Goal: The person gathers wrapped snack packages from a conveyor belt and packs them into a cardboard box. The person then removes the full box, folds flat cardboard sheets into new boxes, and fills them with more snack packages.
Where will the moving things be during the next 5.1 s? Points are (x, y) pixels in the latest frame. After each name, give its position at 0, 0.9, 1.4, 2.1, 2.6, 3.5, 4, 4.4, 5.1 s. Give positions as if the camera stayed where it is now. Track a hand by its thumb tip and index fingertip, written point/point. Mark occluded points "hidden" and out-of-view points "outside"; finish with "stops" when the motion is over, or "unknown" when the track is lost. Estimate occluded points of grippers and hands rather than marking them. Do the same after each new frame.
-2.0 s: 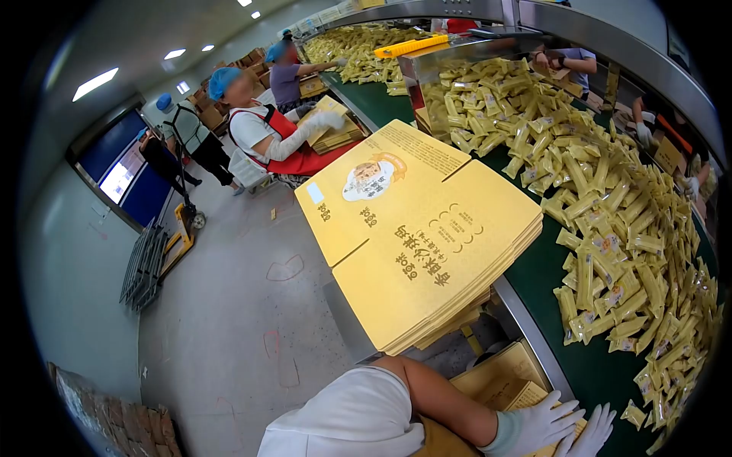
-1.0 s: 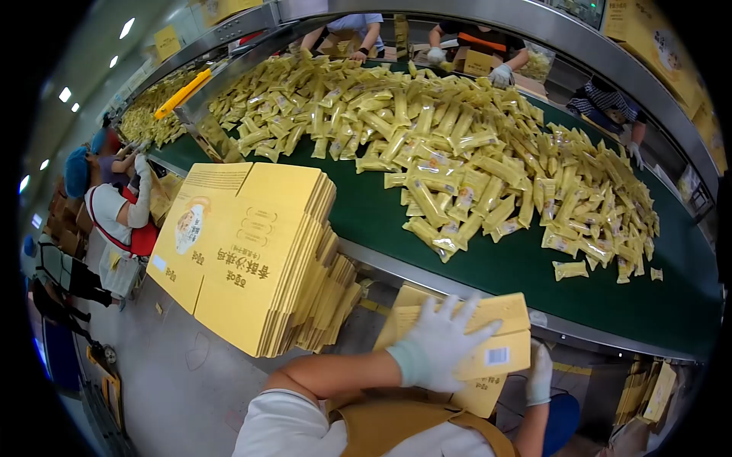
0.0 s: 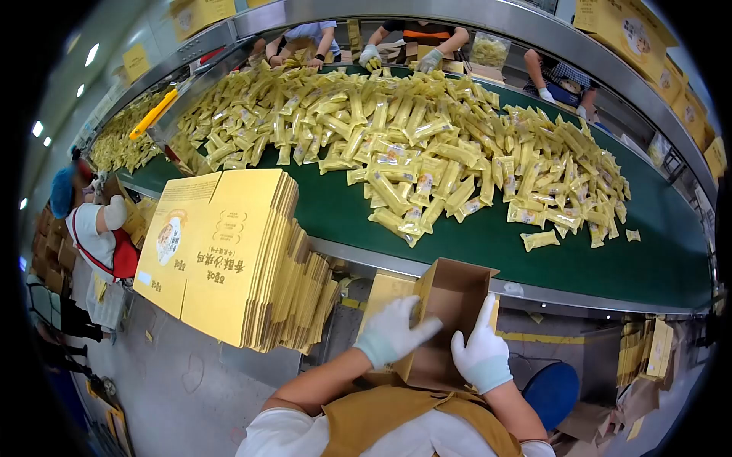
bunch of yellow snack packs: hidden hidden hidden hidden hidden (386, 211) (391, 243) (413, 198) (435, 212)
bunch of yellow snack packs: hidden hidden hidden hidden hidden (489, 236) (498, 245) (503, 243) (518, 235)
left hand: (423, 317)/(413, 303) (416, 220)/(402, 191) (434, 229)/(426, 206) (435, 249)/(436, 221) (444, 240)/(443, 205) (425, 240)/(425, 207) (389, 251)/(387, 231) (427, 204)/(407, 193) (438, 236)/(433, 210)
right hand: (460, 336)/(498, 296) (536, 240)/(544, 226) (464, 211)/(472, 200) (476, 238)/(484, 220) (472, 193)/(467, 193) (480, 252)/(489, 224) (478, 272)/(481, 240) (484, 264)/(488, 240) (509, 246)/(522, 240)

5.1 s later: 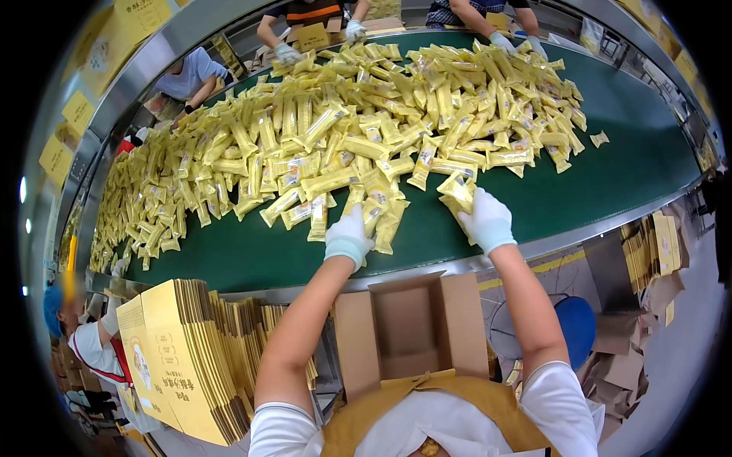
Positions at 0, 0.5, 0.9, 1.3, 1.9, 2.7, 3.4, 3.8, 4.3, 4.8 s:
bunch of yellow snack packs: (359, 217) (332, 241) (335, 253) (337, 200) (340, 246) (345, 299) (412, 313) (408, 312) stops
bunch of yellow snack packs: (464, 203) (471, 215) (466, 211) (473, 213) (473, 229) (406, 347) (406, 360) (406, 361) (411, 355) (411, 348)
left hand: (372, 242)/(357, 214) (346, 257)/(330, 225) (348, 276)/(323, 232) (360, 210)/(336, 187) (358, 271)/(326, 225) (364, 309)/(301, 261) (408, 320)/(417, 286) (408, 329)/(422, 288) (394, 326)/(392, 298) (340, 260)/(320, 238)
right hand: (457, 220)/(472, 206) (457, 239)/(470, 203) (461, 234)/(480, 203) (468, 237)/(480, 206) (471, 255)/(476, 202) (418, 367)/(393, 333) (404, 361)/(387, 348) (406, 363)/(401, 352) (430, 351)/(425, 330) (460, 230)/(461, 205)

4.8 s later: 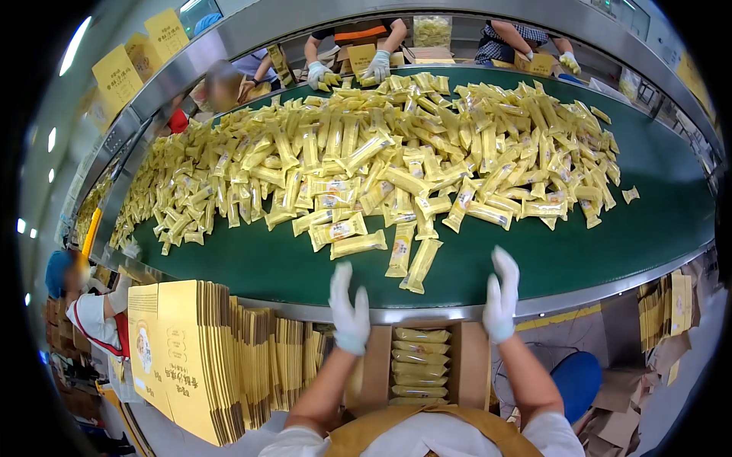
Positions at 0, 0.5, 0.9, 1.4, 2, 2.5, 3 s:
bunch of yellow snack packs: (350, 238) (372, 248) (371, 280) (366, 286) (370, 269) (413, 256) (375, 262)
bunch of yellow snack packs: hidden (445, 222) (471, 254) (488, 255) (477, 284) (434, 294) (492, 271)
left hand: (367, 291)/(351, 266) (401, 258)/(391, 231) (375, 303)/(375, 269) (368, 310)/(369, 289) (375, 284)/(367, 264) (417, 273)/(404, 246) (390, 285)/(370, 240)
right hand: (488, 279)/(493, 255) (420, 226)/(431, 212) (460, 278)/(467, 240) (493, 267)/(511, 243) (489, 275)/(480, 271) (446, 284)/(442, 283) (493, 292)/(503, 250)

